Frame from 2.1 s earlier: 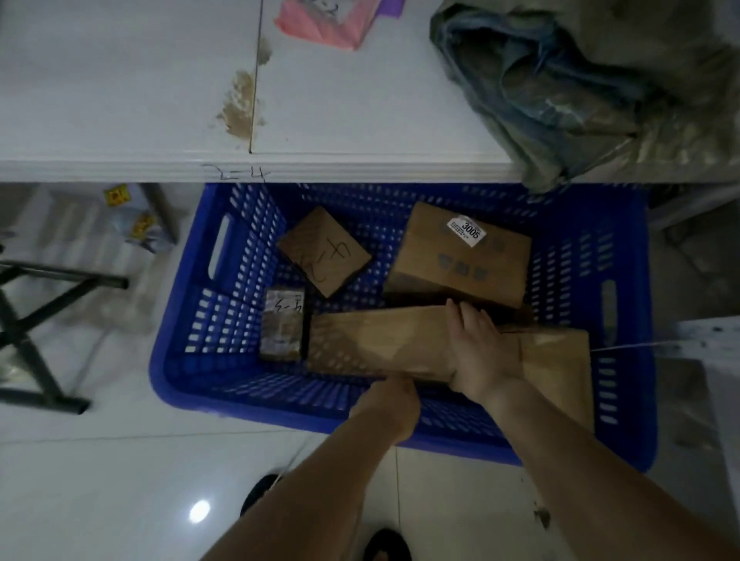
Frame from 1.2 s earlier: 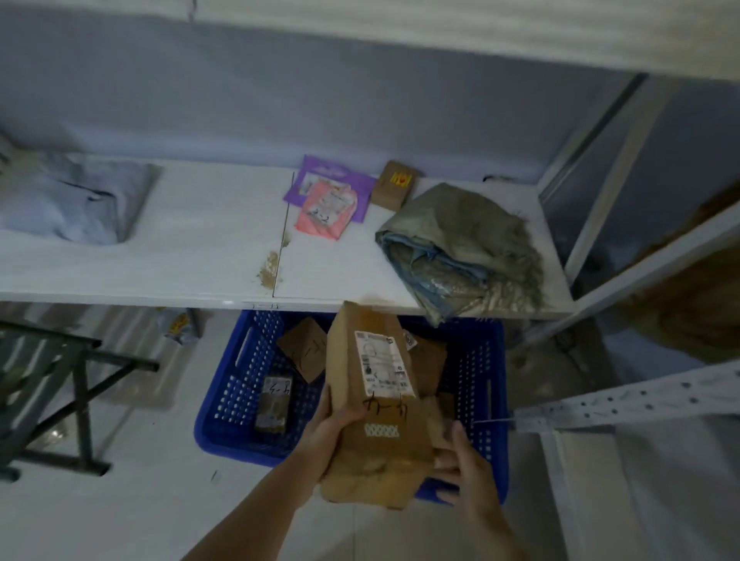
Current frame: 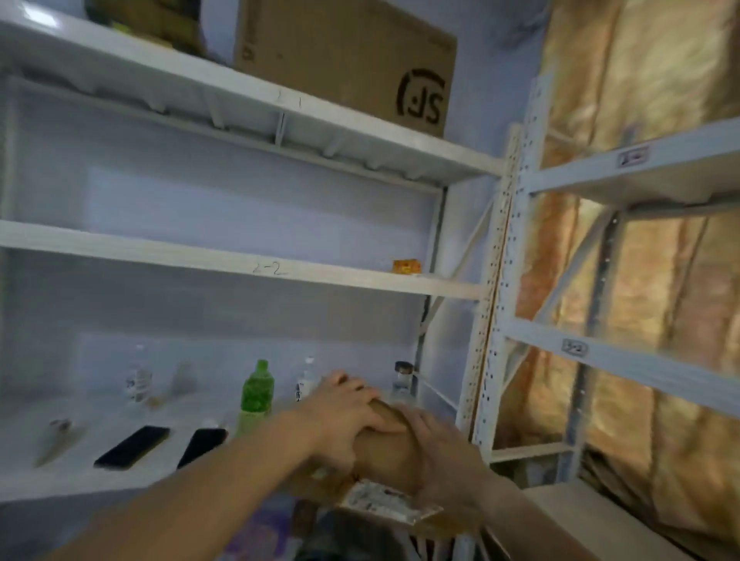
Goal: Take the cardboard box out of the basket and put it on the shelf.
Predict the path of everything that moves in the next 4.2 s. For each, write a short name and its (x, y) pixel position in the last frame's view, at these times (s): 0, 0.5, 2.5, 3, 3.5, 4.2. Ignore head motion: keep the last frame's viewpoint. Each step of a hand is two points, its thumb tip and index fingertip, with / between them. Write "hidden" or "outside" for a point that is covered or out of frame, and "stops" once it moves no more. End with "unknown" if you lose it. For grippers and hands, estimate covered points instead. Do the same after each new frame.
long cardboard box marked 4-4: (382, 474) (561, 357) hidden hidden hidden hidden
left hand: (355, 453)/(411, 405) (576, 397)/(528, 346) unknown
right hand: (400, 503)/(393, 401) (601, 360)/(606, 317) unknown

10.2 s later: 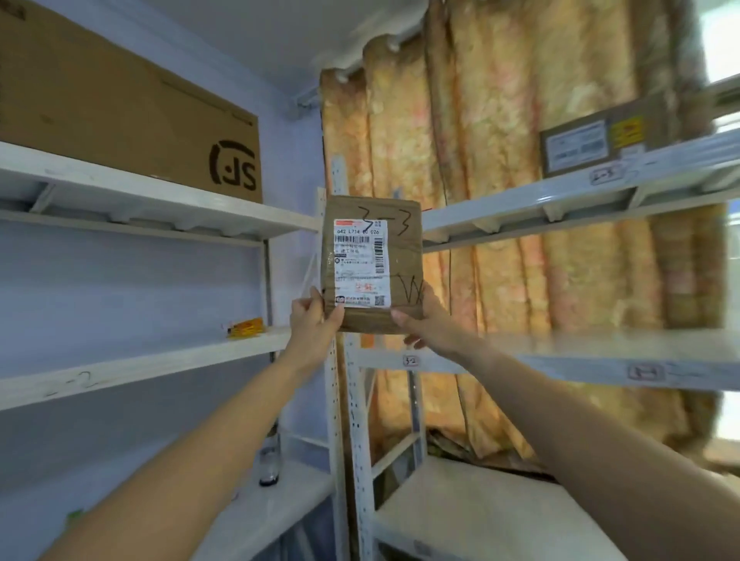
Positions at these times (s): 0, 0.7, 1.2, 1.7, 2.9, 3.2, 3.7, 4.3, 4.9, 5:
cardboard box marked 3-3: (371, 265) (651, 256) (654, 274) (625, 306) stops
left hand: (341, 301)/(328, 288) (621, 312)/(608, 287) (634, 320)/(590, 283) (611, 348)/(595, 326) (469, 374)/(461, 371) (338, 500)/(321, 493) outside outside outside outside
right hand: (390, 314)/(405, 281) (722, 319)/(702, 268) (703, 324)/(710, 288) (678, 335)/(673, 318) (548, 370)/(535, 351) (432, 506)/(417, 481) outside outside outside outside

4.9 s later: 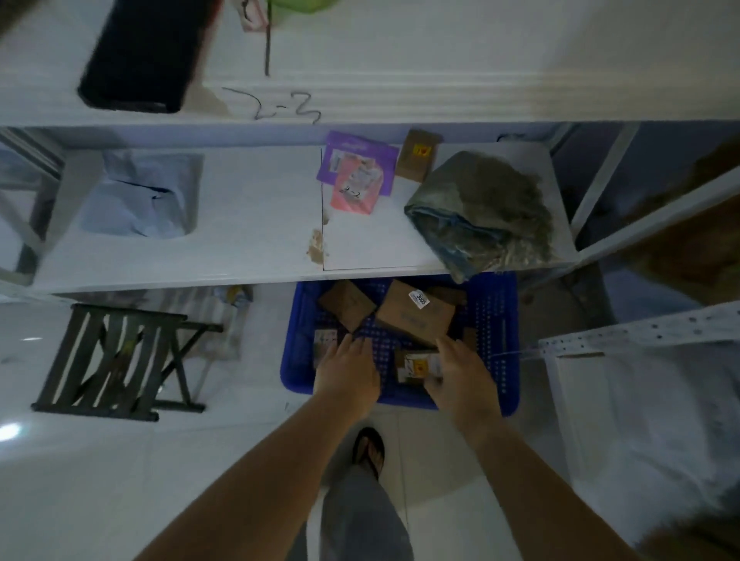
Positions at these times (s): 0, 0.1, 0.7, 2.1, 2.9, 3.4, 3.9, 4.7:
cardboard box with green logo marked 3-2: (415, 312) (415, 312) (415, 312) (425, 338) (539, 341) hidden hidden hidden
left hand: (375, 359)/(368, 329) (379, 351)/(374, 324) (386, 349)/(385, 332) (400, 330)/(385, 304) (330, 258)/(397, 225) unknown
right hand: (428, 371)/(436, 340) (428, 368)/(441, 333) (416, 349)/(432, 305) (473, 327)/(472, 333) outside/(714, 274) unknown

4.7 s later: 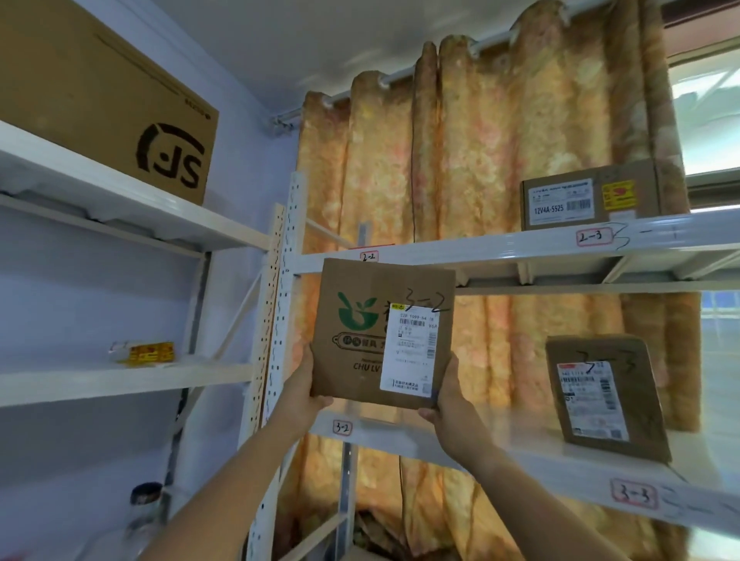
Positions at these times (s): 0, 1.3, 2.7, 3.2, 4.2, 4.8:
cardboard box with green logo marked 3-2: (383, 333) (371, 362) hidden hidden hidden hidden
left hand: (332, 387)/(320, 340) (328, 393)/(333, 398) outside outside outside outside
right hand: (425, 406)/(451, 348) (398, 404)/(409, 392) outside outside outside outside

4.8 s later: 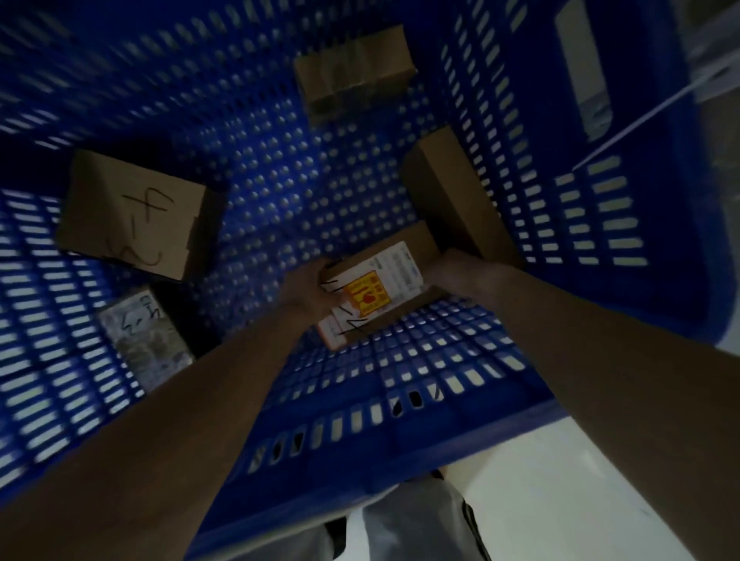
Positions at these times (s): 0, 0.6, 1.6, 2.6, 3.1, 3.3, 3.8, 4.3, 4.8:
small cardboard box with yellow fragile sticker: (376, 287) (296, 198) hidden hidden hidden hidden hidden hidden hidden
left hand: (352, 295)/(337, 267) (301, 364)/(281, 287) unknown
right hand: (422, 275)/(425, 272) (329, 326)/(368, 168) unknown

